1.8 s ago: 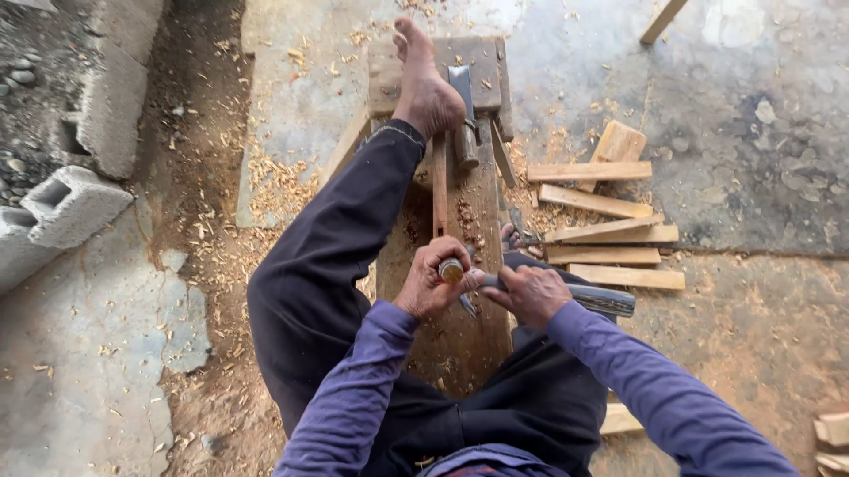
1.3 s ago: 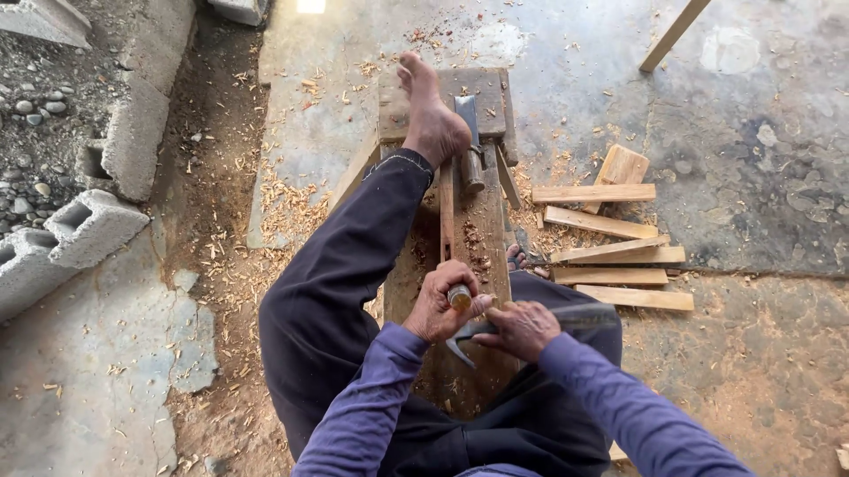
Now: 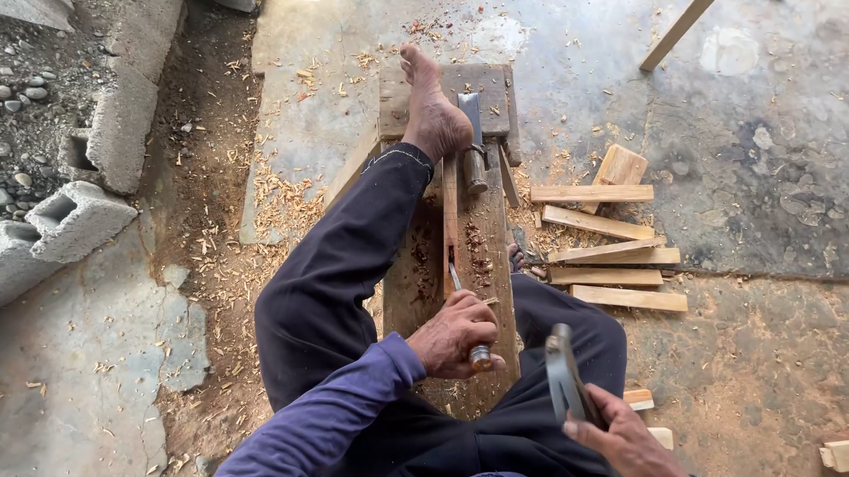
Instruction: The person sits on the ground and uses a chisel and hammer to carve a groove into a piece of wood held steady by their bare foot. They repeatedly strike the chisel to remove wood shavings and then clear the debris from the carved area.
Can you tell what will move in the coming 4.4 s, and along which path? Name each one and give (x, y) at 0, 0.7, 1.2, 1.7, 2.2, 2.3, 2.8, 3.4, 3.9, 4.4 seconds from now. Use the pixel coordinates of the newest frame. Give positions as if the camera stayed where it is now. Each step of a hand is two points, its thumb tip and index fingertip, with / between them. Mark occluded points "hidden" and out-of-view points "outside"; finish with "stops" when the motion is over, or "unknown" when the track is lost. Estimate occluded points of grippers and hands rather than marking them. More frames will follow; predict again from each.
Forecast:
claw hammer with dark handle: (578, 395) (507, 425) (503, 442) (502, 367) (512, 361) (505, 366) (509, 394) (514, 419) (520, 408) (511, 384)
narrow chisel with red-brown handle: (467, 315) (459, 335) (453, 315) (453, 299) (447, 297) (448, 299) (453, 285) (461, 310) (457, 310) (453, 299)
left hand: (503, 370)/(483, 349) (456, 392)/(466, 379) (472, 377)/(458, 346) (470, 337)/(467, 319) (457, 332)/(457, 317) (452, 330)/(454, 318) (474, 324)/(461, 308) (491, 356)/(469, 333) (471, 350)/(469, 332) (463, 342)/(464, 321)
right hand: (564, 423)/(569, 411) (496, 448)/(503, 428) (472, 466)/(498, 441) (471, 377)/(501, 365) (473, 406)/(503, 386) (478, 372)/(511, 364) (487, 403)/(507, 398) (493, 439)/(512, 422) (492, 425)/(510, 405) (482, 398)/(511, 381)

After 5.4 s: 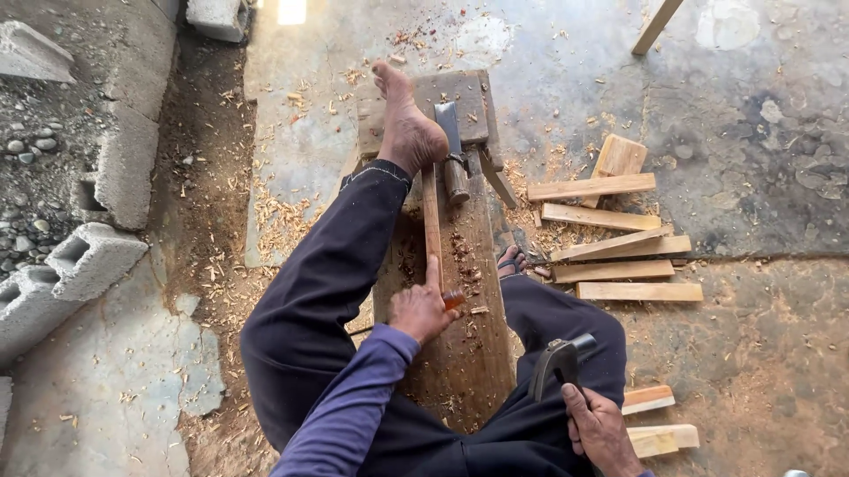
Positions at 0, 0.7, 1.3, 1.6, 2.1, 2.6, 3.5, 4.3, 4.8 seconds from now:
claw hammer with dark handle: (570, 387) (571, 384) (557, 375) (535, 364) (526, 361) (580, 383) (528, 418) (513, 397) (449, 281)
narrow chisel with red-brown handle: (431, 306) (451, 343) (446, 371) stops
wide chisel with wooden handle: (451, 152) (451, 152) (451, 152) (456, 158) (482, 170) (382, 229) (397, 258) (397, 254) (406, 259)
left hand: (457, 317)/(427, 255) (478, 387)/(474, 378) (490, 347)/(496, 347) (476, 201)/(480, 189) (486, 190)/(502, 173) (385, 200)/(376, 185) (419, 253)/(408, 252) (420, 250)/(409, 249) (432, 247)/(420, 232)
right hand: (569, 388)/(568, 416) (568, 376)/(571, 408) (560, 368)/(558, 402) (538, 370)/(542, 400) (531, 368)/(537, 396) (565, 360)/(567, 380) (501, 436)/(510, 436) (503, 412)/(499, 408) (444, 298)/(473, 291)

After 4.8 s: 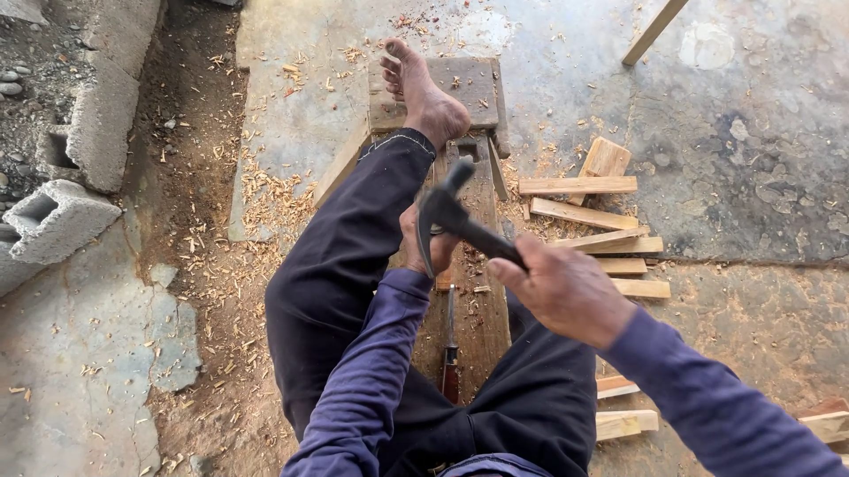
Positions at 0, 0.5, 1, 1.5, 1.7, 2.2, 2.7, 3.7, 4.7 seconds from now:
claw hammer with dark handle: (499, 249) (501, 244) (493, 259) (543, 288) (536, 295) (531, 299) (529, 293) (499, 254) (507, 257)
wide chisel with wooden handle: (430, 233) (441, 236) (429, 251) (419, 240) (417, 242) (427, 246) (429, 237) stops
left hand: (464, 220)/(452, 206) (474, 218)/(458, 211) (467, 240)/(452, 235) (450, 238)/(442, 234) (445, 234)/(438, 231) (455, 243)/(447, 239) (458, 234)/(448, 232) (466, 232)/(459, 221) (461, 231)/(453, 228)
right hand: (497, 264)/(518, 260) (500, 259)/(524, 261) (490, 270)/(503, 280) (541, 304)/(538, 312) (531, 312)/(528, 321) (526, 315)/(524, 324) (523, 309)/(524, 317) (494, 274)/(523, 271) (500, 260)/(518, 278)

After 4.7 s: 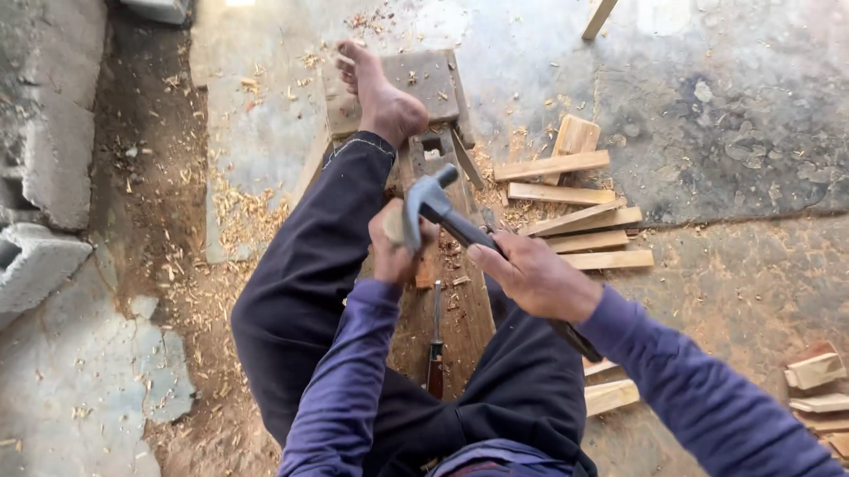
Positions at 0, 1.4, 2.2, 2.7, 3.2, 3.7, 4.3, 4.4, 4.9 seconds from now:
claw hammer with dark handle: (483, 246) (565, 333) (574, 289) (521, 242) (525, 206) (501, 267) (521, 254) stops
wide chisel with wooden handle: (401, 233) (447, 195) (458, 215) (447, 221) (431, 224) (436, 215) (442, 204) stops
left hand: (435, 225)/(427, 222) (488, 198)/(465, 187) (492, 221)/(472, 204) (476, 232)/(470, 199) (463, 229)/(451, 207) (474, 270)/(468, 253) (466, 201)/(454, 194) (464, 202)/(455, 192) (479, 214)/(461, 194)
right hand: (475, 250)/(497, 266) (564, 334)/(562, 358) (574, 293)/(565, 315) (513, 268)/(514, 279) (507, 248)/(520, 258) (500, 278)/(500, 278) (520, 269)/(516, 282) (519, 269)/(516, 282) (519, 268)/(522, 287)

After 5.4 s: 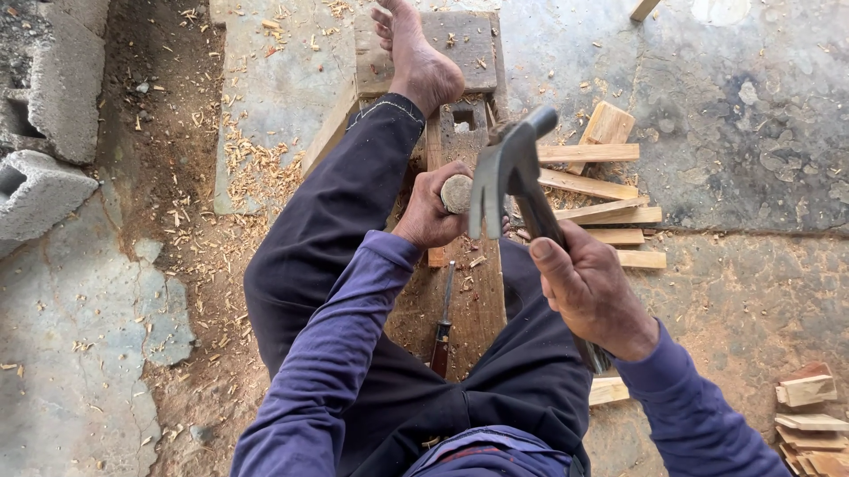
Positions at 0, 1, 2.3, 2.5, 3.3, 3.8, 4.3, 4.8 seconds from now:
claw hammer with dark handle: (545, 232) (496, 245) (557, 214) (494, 230) (584, 336) (557, 339) (551, 332) (556, 353)
wide chisel with wooden handle: (454, 199) hidden (443, 190) (449, 214) (475, 310) (483, 199) (461, 172) (461, 172)
left hand: (488, 208)/(474, 190) (473, 226)/(470, 212) (474, 199)/(461, 184) (468, 206)/(458, 179) outside/(371, 26) outside/(377, 22) outside/(377, 12) outside/(376, 15)
right hand: (537, 248)/(532, 260) (487, 265)/(504, 265) (550, 243)/(541, 243) (491, 242)/(516, 252) (583, 331)/(575, 356) (560, 345)/(546, 367) (556, 333)/(541, 360) (559, 354)/(545, 376)

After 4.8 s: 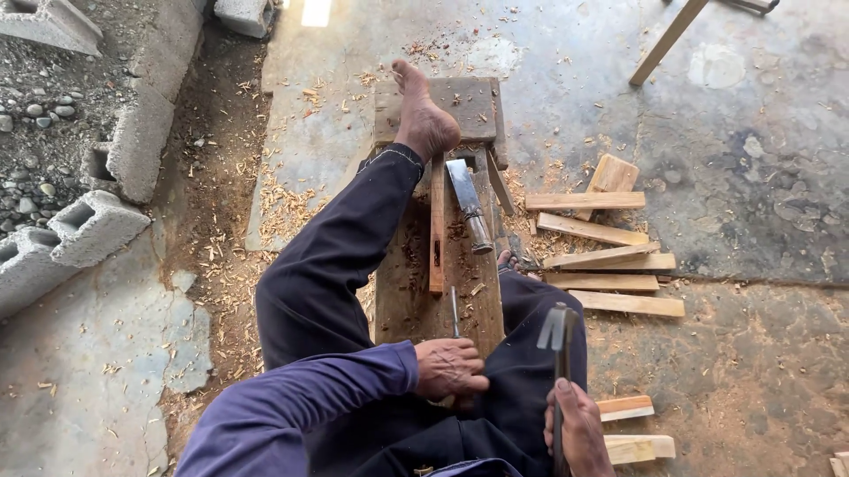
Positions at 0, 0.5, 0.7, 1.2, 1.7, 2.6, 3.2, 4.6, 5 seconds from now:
claw hammer with dark handle: (561, 378) (565, 389) (548, 386) (498, 428) (493, 357) (518, 384) (469, 396) (472, 417) (499, 363)
narrow chisel with red-brown handle: (458, 347) (454, 309) (452, 301) (443, 305) (432, 296) (438, 289) (428, 302) (434, 306) (435, 304)
left hand: (409, 59)/(398, 84) (400, 52)/(397, 79) (395, 51)/(396, 82) (398, 61)/(395, 80) (437, 78)/(393, 72) (449, 89)/(428, 93) (452, 88)/(393, 66) (452, 130)/(398, 73) (442, 114)/(396, 84)
right hand: (563, 378)/(551, 402) (545, 410)/(549, 399) (526, 421)/(539, 412) (497, 440)/(524, 415) (475, 396)/(507, 373) (501, 404)/(517, 407) (449, 410)/(484, 406) (451, 423)/(484, 402) (470, 389)/(497, 381)

